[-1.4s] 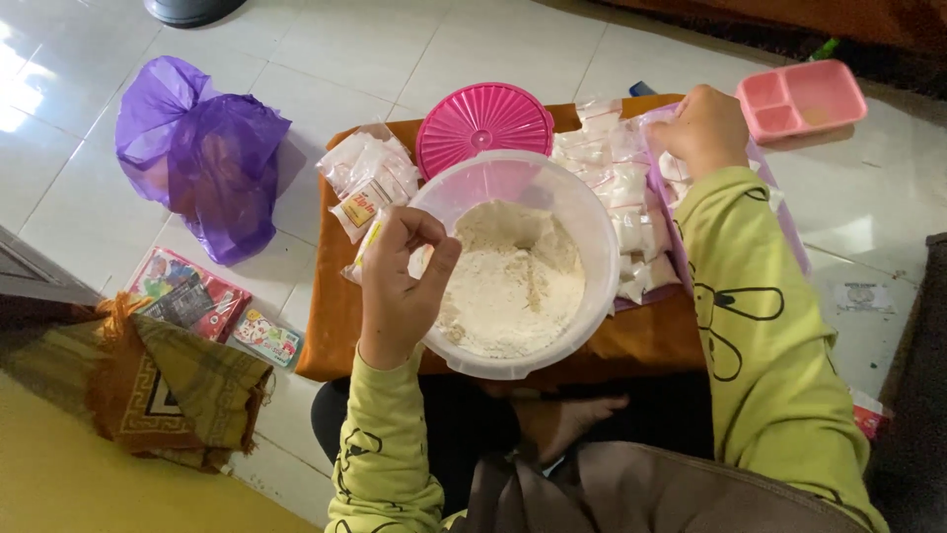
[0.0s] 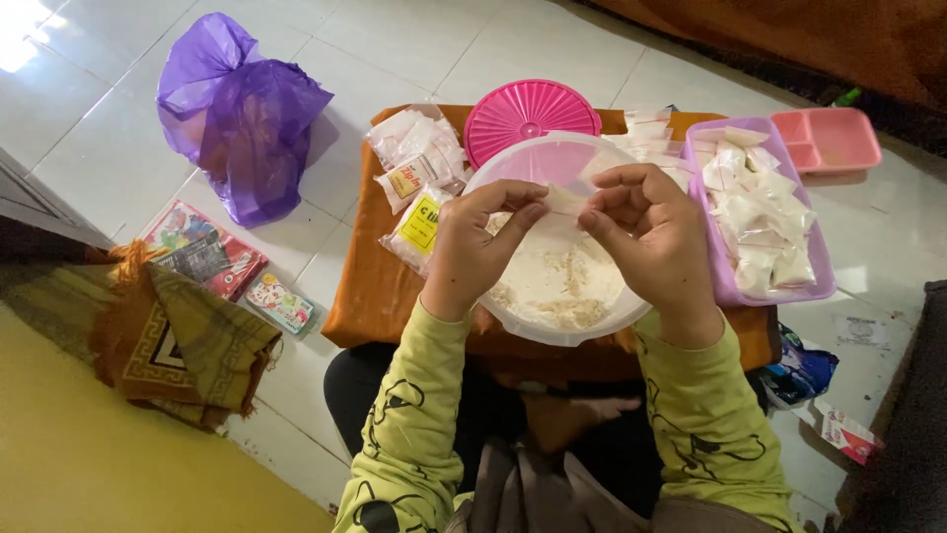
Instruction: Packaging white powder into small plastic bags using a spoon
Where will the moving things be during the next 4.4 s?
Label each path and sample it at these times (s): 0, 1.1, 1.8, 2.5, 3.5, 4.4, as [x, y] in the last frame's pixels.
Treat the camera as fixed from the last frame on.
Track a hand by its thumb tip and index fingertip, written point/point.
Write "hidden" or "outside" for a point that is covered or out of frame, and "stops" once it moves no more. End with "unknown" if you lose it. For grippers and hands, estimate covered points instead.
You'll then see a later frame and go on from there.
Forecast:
left hand: [543, 205]/[547, 198] [556, 220]/[558, 171] [550, 213]/[553, 152] [554, 215]/[525, 138] [546, 216]/[522, 136] [560, 223]/[519, 149]
right hand: [578, 214]/[596, 186] [595, 200]/[599, 203] [611, 209]/[613, 212] [615, 211]/[617, 216] stops

